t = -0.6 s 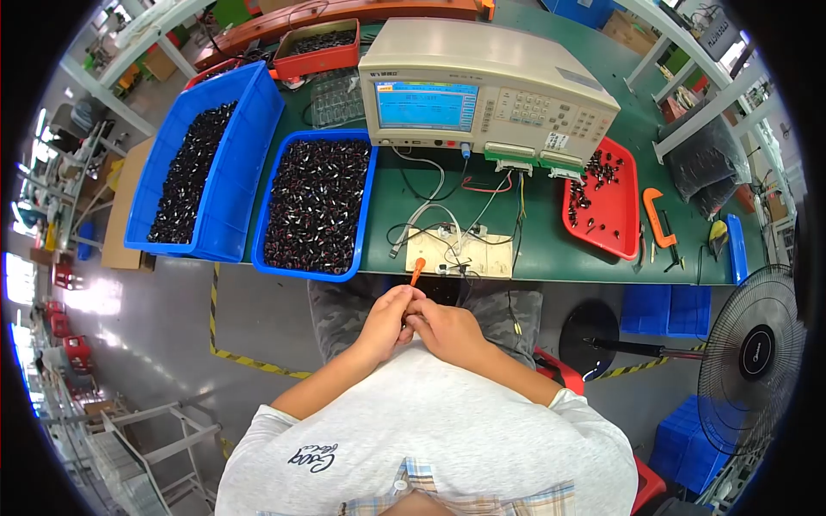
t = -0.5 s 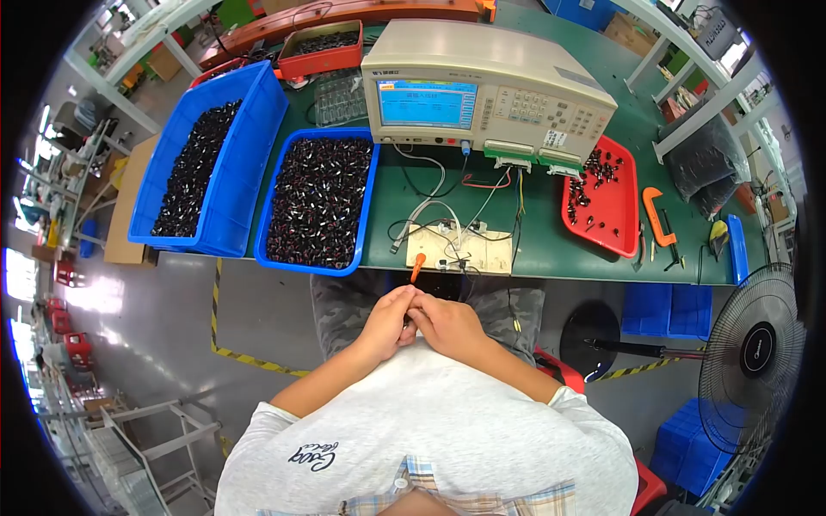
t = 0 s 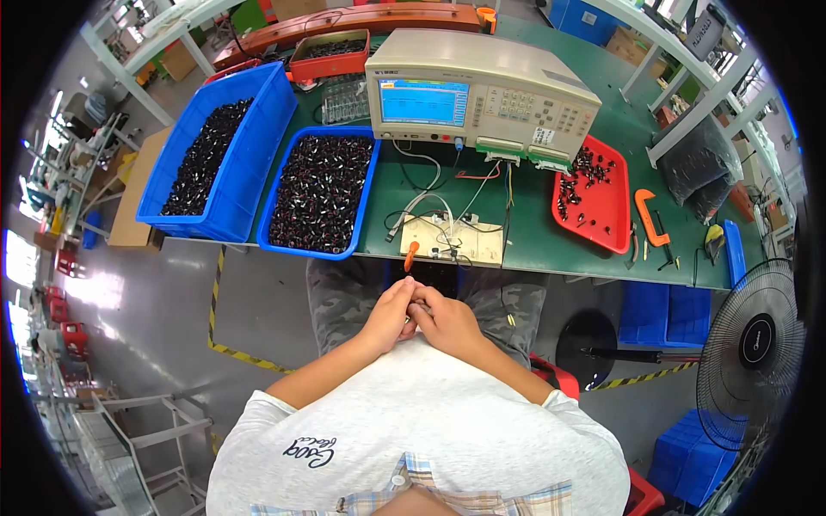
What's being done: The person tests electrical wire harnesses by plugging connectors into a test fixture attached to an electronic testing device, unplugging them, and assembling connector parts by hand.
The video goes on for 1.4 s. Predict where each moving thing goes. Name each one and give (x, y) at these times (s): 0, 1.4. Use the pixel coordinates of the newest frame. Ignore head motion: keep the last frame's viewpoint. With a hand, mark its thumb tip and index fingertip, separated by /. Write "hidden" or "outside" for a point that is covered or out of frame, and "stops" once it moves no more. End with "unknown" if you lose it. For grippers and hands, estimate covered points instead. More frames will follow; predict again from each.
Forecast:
left hand: (410, 279)/(424, 294) (421, 291)/(428, 293)
right hand: (415, 307)/(416, 296) (435, 303)/(424, 283)

